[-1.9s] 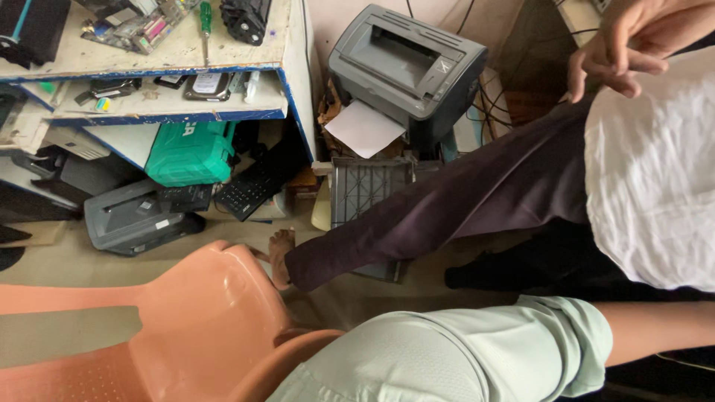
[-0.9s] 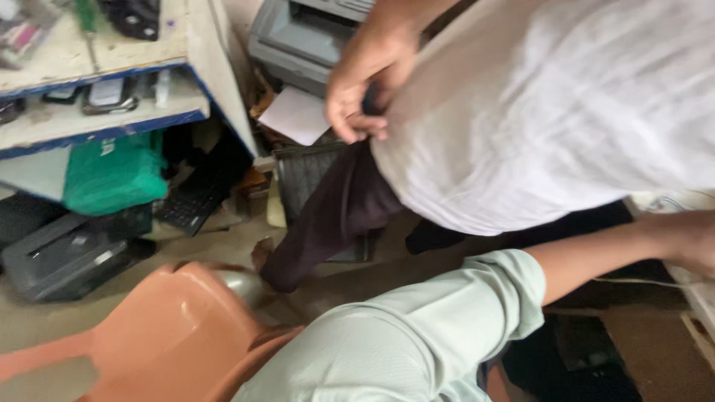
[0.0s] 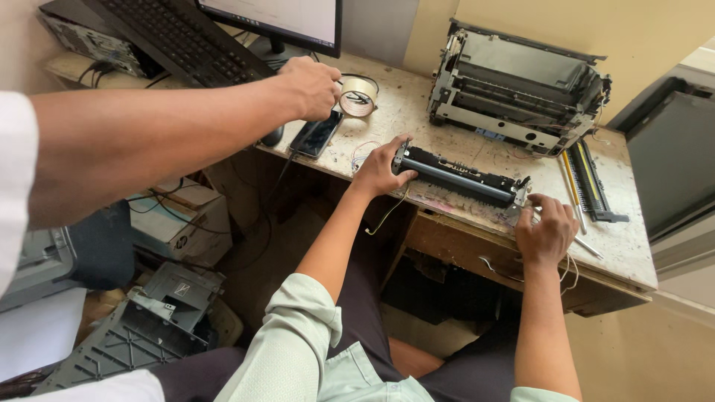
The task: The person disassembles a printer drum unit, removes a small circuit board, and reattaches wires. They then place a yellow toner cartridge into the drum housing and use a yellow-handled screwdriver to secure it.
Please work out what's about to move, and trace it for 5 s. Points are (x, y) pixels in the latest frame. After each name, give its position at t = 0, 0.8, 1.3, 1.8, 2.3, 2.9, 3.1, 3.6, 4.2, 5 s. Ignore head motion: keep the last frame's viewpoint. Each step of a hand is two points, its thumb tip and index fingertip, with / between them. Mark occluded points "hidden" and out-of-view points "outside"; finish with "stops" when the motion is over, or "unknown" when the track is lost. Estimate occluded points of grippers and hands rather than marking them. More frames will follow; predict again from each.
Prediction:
long black cover with yellow label: (590, 179) (590, 179) (590, 179) (590, 179) (590, 179) (590, 179) (587, 181) (689, 179) (447, 191) (449, 185)
left hand: (414, 176)/(410, 136) (415, 176)/(406, 139) (413, 181)/(407, 145) (413, 182)/(410, 142) (415, 179)/(412, 137) (384, 158)/(390, 143) (382, 154)/(389, 142) (386, 147)/(391, 148) (392, 153)/(392, 161) (397, 158)/(393, 161)
right hand: (531, 208)/(530, 202) (528, 209)/(525, 203) (529, 199)/(524, 204) (531, 203)/(532, 206) (538, 211)/(539, 216) (578, 207)/(614, 207) (579, 211)/(609, 220) (641, 215)/(636, 219) (482, 224)/(499, 207) (505, 212)/(532, 189)

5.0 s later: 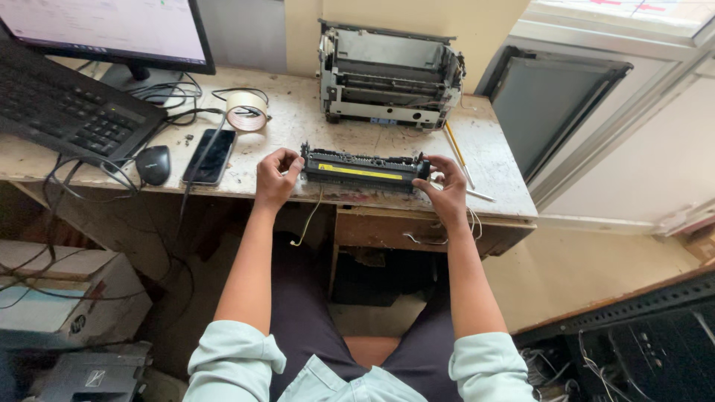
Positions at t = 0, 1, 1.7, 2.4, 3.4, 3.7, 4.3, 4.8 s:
left hand: (301, 161)/(299, 165) (309, 169)/(303, 143) (308, 165)/(301, 143) (307, 163)/(299, 142) (302, 161)/(301, 142) (300, 160)/(300, 144) stops
right hand: (412, 186)/(428, 160) (410, 186)/(421, 155) (415, 186)/(425, 154) (413, 196)/(423, 156) (410, 192)/(420, 150) (410, 191)/(421, 151) (417, 166)/(418, 155) (412, 164)/(417, 157)

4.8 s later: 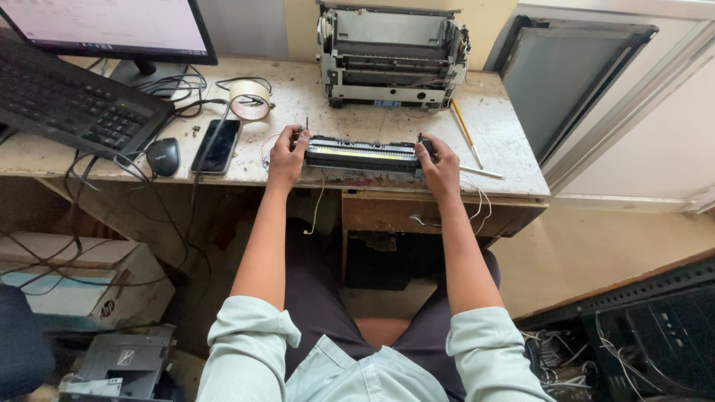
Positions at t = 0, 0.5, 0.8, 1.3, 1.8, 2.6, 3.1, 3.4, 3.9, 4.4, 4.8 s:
long yellow-handled screwdriver: (461, 124) (461, 124) (461, 124) (461, 124) (461, 124) (461, 124) (461, 124) (461, 124) (483, 118) (569, 123) (567, 114)
left hand: (307, 131)/(305, 132) (311, 148)/(310, 130) (310, 147)/(312, 132) (304, 137)/(312, 132) (304, 137)/(311, 131) (322, 143)/(316, 138) (323, 144)/(313, 135) (322, 145)/(307, 130) (292, 140)/(292, 131) (191, 131)/(195, 124) (195, 120)/(199, 115)
right hand: (419, 144)/(424, 137) (418, 150)/(426, 138) (421, 146)/(428, 140) (427, 146)/(424, 138) (393, 175)/(420, 131) (408, 149)/(417, 140) (411, 145)/(427, 132) (468, 145)/(481, 138) (494, 149)/(494, 148) (512, 132)/(505, 137) (503, 133)/(499, 138)

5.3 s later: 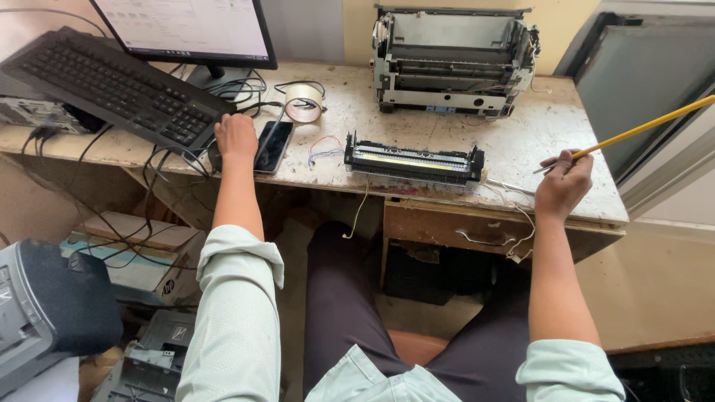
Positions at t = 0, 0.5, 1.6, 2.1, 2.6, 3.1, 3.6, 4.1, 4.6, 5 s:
long yellow-handled screwdriver: (654, 124) (648, 122) (640, 127) (647, 125) (653, 132) (682, 113) (676, 118) (676, 118) (667, 103) (584, 64)
left hand: (248, 125)/(247, 127) (248, 127)/(250, 120) (245, 126)/(245, 124) (246, 132)/(248, 129) (360, 154)/(362, 146) (435, 131)/(439, 129) (427, 127)/(432, 126) (424, 129)/(433, 125) (452, 150)/(455, 145) (465, 165)/(461, 159)
right hand: (568, 147)/(563, 153) (565, 147)/(560, 154) (567, 149)/(563, 155) (567, 149)/(562, 155) (572, 151)/(568, 155) (572, 152)/(566, 157) (573, 152)/(567, 159) (570, 153)/(567, 157) (577, 133)/(587, 121) (522, 101)/(517, 96)

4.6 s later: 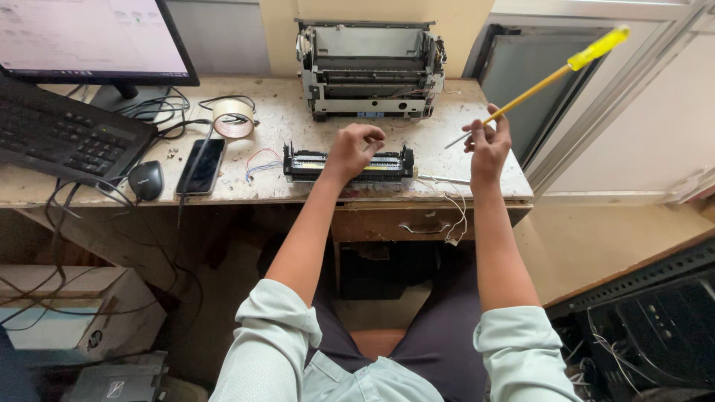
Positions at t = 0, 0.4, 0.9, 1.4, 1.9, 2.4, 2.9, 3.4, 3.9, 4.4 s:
long yellow-handled screwdriver: (541, 86) (477, 55) (463, 57) (483, 66) (486, 63) (482, 63) (474, 62) (455, 60) (422, 61) (421, 61)
left hand: (382, 140)/(384, 135) (395, 153)/(391, 148) (392, 151)/(390, 147) (385, 136)/(386, 134) (384, 138)/(387, 135) (384, 138)/(386, 136) (387, 140)/(387, 136) (389, 142)/(391, 138) (390, 147)/(394, 141) (397, 147)/(394, 140)
right hand: (482, 116)/(488, 106) (434, 91)/(430, 87) (420, 96)/(419, 95) (427, 95)/(430, 96) (427, 92)/(429, 92) (425, 94)/(426, 92) (420, 93)/(424, 92) (412, 101)/(417, 98) (393, 105)/(403, 102) (391, 102)/(402, 98)

